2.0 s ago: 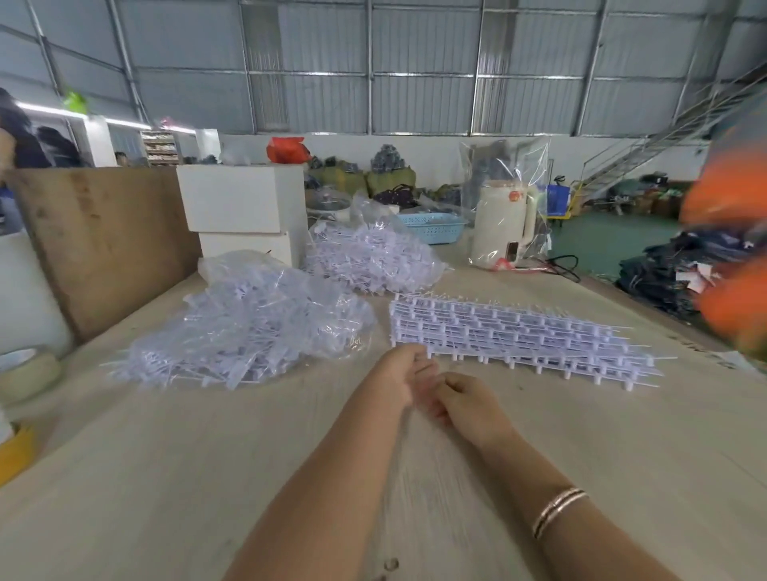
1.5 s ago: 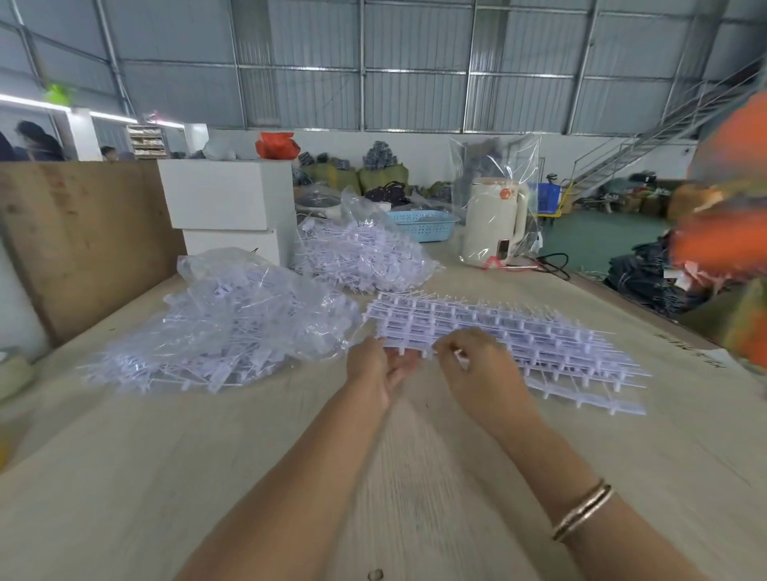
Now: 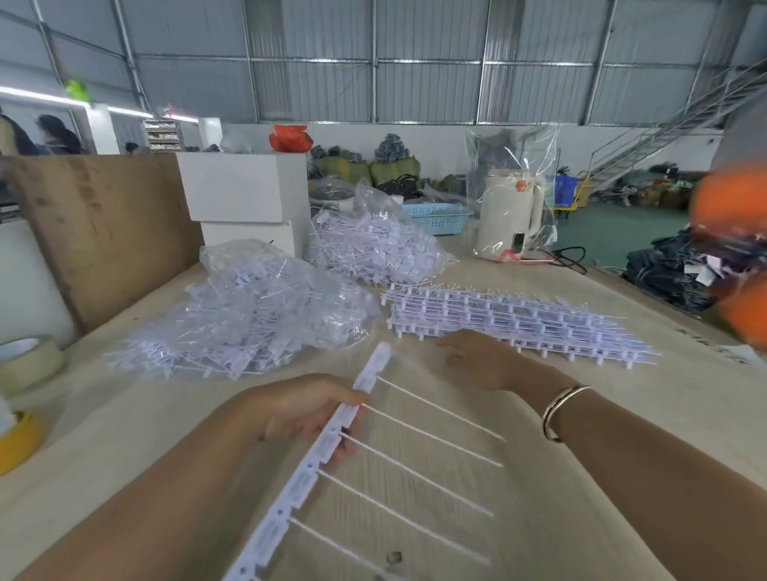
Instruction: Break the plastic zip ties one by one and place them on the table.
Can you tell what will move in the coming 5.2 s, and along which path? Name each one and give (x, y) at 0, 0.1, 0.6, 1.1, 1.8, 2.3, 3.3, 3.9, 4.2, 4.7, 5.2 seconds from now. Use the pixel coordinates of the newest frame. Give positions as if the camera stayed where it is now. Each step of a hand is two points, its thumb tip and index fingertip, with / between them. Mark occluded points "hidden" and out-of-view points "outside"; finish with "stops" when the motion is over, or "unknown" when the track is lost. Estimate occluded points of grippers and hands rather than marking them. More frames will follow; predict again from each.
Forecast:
row of white plastic zip ties: (314, 467) (300, 468) (270, 425) (304, 389) (297, 397) (273, 400) (286, 392) (286, 400) (285, 402) (293, 399) (302, 395)
bunch of separated white zip ties: hidden hidden hidden hidden hidden (441, 381) (438, 410) stops
left hand: (368, 402)/(362, 421) (369, 414)/(368, 433) (420, 373)/(402, 387) (416, 389)/(410, 372) (410, 383)/(407, 389) (405, 388)/(397, 382) (417, 396)/(385, 381) (402, 378)/(392, 388) (397, 373)/(389, 399) (393, 357)/(395, 386) (400, 355)/(403, 380)
right hand: (445, 354)/(434, 338) (447, 358)/(432, 340) (446, 370)/(419, 363) (430, 386)/(441, 400) (427, 387)/(427, 395) (428, 378)/(438, 390) (412, 375)/(405, 380) (410, 388)/(412, 393) (406, 393)/(407, 396) (406, 371)/(394, 376) (416, 365)/(409, 373)

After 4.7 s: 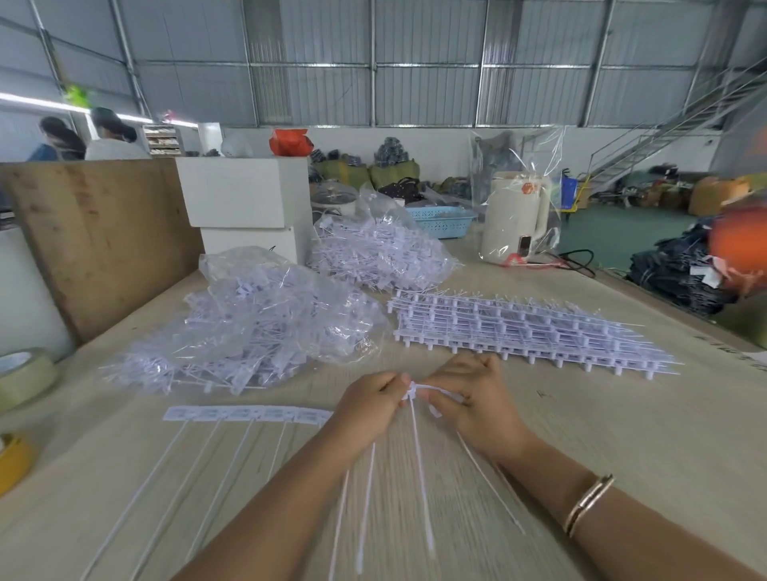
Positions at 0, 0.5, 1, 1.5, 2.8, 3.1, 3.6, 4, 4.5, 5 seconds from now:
row of white plastic zip ties: (300, 417) (310, 413) (269, 417) (279, 417) (267, 410) (270, 411) (265, 406) (290, 393) (290, 406) (282, 406)
bunch of separated white zip ties: (482, 453) (482, 453) (482, 453) (478, 465) (450, 466) (450, 466) (450, 466) (450, 466) (450, 466) (453, 447)
left hand: (404, 370)/(407, 401) (413, 369)/(417, 396) (382, 377)/(388, 398) (389, 401)/(398, 373) (381, 397)/(382, 388) (381, 399)/(368, 392) (351, 403)/(353, 396) (380, 395)/(382, 382) (391, 400)/(391, 394) (382, 401)/(376, 383)
right hand: (419, 386)/(407, 392) (430, 379)/(423, 388) (432, 386)/(430, 394) (438, 409)/(426, 393) (414, 370)/(413, 382) (420, 368)/(423, 369) (422, 384)/(426, 365) (394, 391)/(394, 397) (401, 388)/(391, 388) (421, 378)/(416, 371)

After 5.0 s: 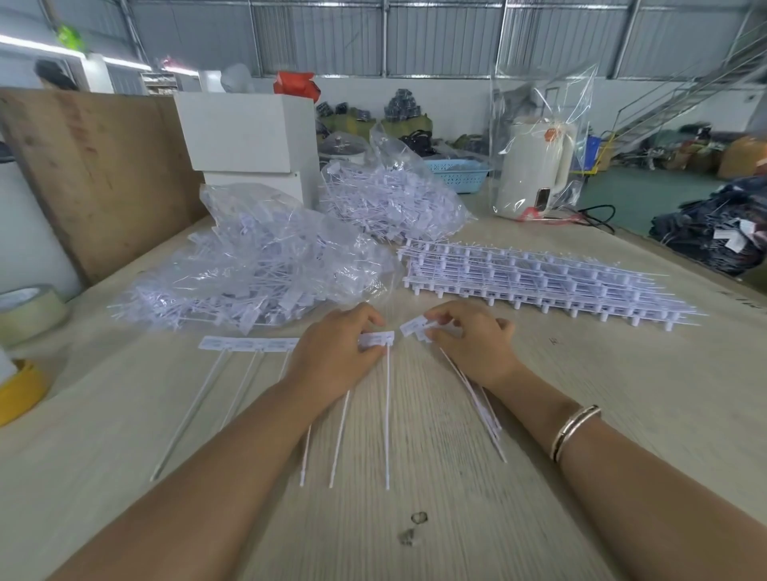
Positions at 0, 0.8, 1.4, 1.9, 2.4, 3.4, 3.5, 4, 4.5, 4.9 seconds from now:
row of white plastic zip ties: (288, 345) (380, 334) (335, 345) (339, 344) (342, 343) (333, 345) (373, 344) (388, 340) stops
left hand: (389, 344)/(383, 326) (367, 342)/(386, 315) (392, 338)/(391, 334) (395, 334)/(398, 337) (403, 330)/(398, 330) (367, 345)/(374, 333) (375, 345)/(384, 334) (400, 337)/(398, 329) (401, 338)/(402, 327) (408, 337)/(402, 334)
right hand: (429, 323)/(424, 316) (422, 313)/(423, 331) (409, 330)/(405, 330) (409, 325)/(402, 332) (417, 317)/(417, 327) (428, 315)/(420, 309) (416, 321)/(407, 318) (405, 340)/(404, 341) (412, 331)/(404, 333) (412, 329)/(403, 337)

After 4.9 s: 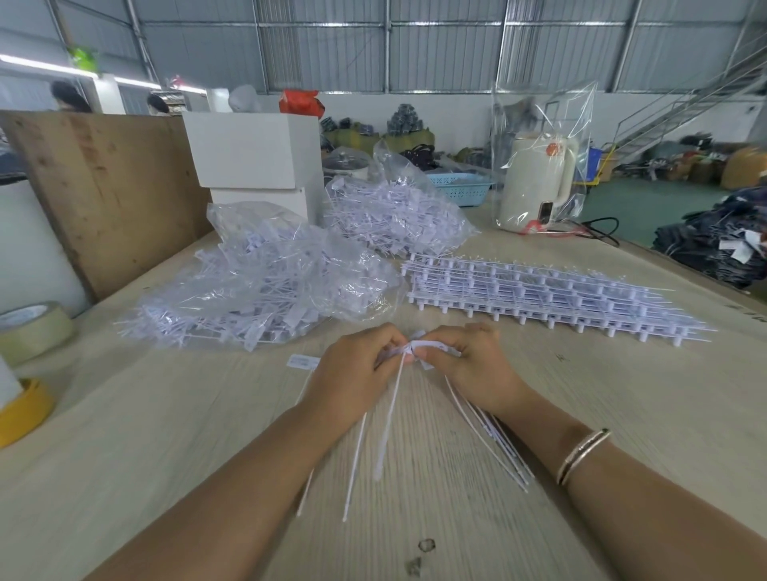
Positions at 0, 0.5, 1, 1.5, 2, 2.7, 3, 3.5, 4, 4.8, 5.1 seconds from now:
row of white plastic zip ties: (389, 353) (392, 360) (403, 350) (403, 350) (399, 356) (403, 350) (393, 352) (384, 359) (405, 350) (400, 356) (405, 352)
left hand: (413, 354)/(407, 352) (408, 362)/(407, 348) (399, 353)/(395, 349) (395, 361)/(406, 341) (406, 358)/(401, 348) (417, 353)/(410, 350) (411, 356)/(402, 350) (401, 357)/(381, 346) (406, 354)/(408, 350) (401, 361)/(407, 351) (409, 357)/(413, 355)
right hand: (417, 346)/(408, 354) (434, 342)/(432, 342) (411, 341)/(406, 347) (424, 337)/(421, 353) (413, 352)/(404, 351) (419, 341)/(409, 347) (436, 329)/(429, 331) (417, 334)/(410, 337) (419, 337)/(417, 356) (407, 350)/(407, 360) (410, 345)/(409, 356)

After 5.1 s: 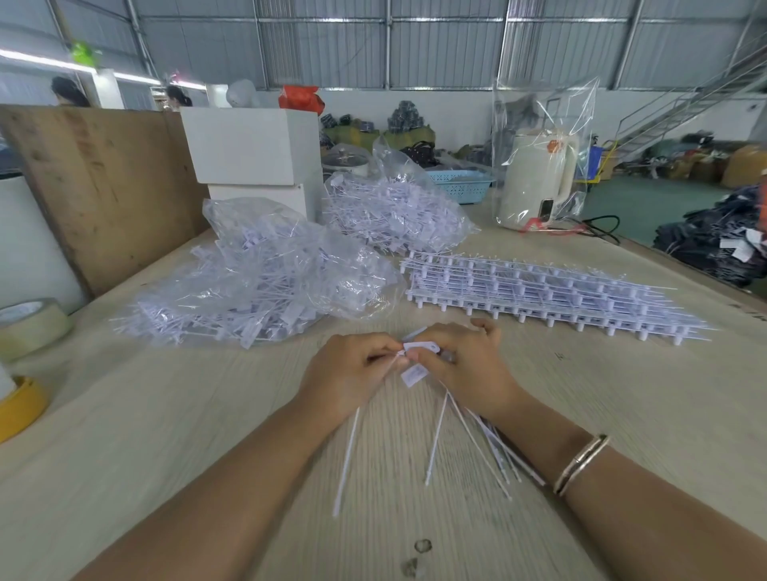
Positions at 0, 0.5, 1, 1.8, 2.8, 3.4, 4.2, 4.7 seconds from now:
row of white plastic zip ties: (403, 351) (380, 351) (381, 351) (406, 351) (404, 341) hidden hidden hidden
bunch of separated white zip ties: (461, 410) (461, 410) (461, 410) (461, 410) (461, 410) (461, 410) (384, 386) (343, 348)
left hand: (406, 356)/(410, 353) (398, 336)/(402, 329) (399, 356)/(399, 329) (403, 355)/(405, 345) (397, 338)/(413, 333) (371, 347)/(384, 310) (411, 377)/(392, 339) (335, 348)/(346, 314)
right hand: (408, 344)/(406, 355) (427, 320)/(415, 321) (428, 326)/(425, 316) (418, 340)/(413, 352) (428, 331)/(424, 333) (440, 313)/(449, 302) (424, 365)/(412, 372) (471, 336)/(450, 344)

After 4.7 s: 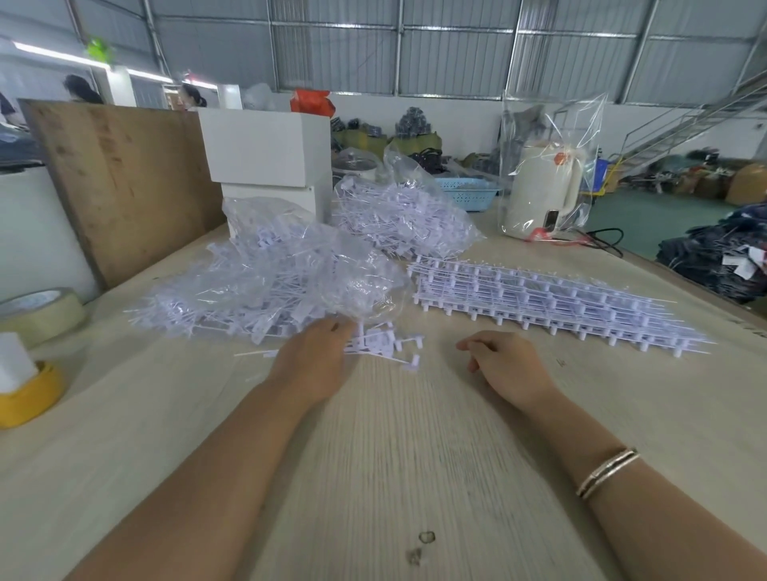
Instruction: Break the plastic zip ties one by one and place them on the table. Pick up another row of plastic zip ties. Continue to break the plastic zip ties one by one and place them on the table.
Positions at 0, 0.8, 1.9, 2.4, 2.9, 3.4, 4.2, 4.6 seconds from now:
bunch of separated white zip ties: (357, 344) (332, 334) stops
row of white plastic zip ties: hidden (552, 324) (542, 357) (403, 403) (305, 365) (262, 395) (285, 385) (282, 386)
left hand: (343, 346)/(355, 314) (359, 349)/(383, 327) (479, 315)/(495, 323) (402, 288)/(416, 307) (343, 320)/(338, 331) (430, 368)/(394, 362) (422, 378)/(420, 373) (420, 384)/(420, 379)
right hand: (476, 339)/(455, 347) (490, 316)/(479, 305) (490, 288)/(481, 302) (538, 253)/(525, 284) (505, 312)/(505, 312) (442, 333)/(456, 352) (428, 371)/(431, 378) (423, 377)/(431, 383)

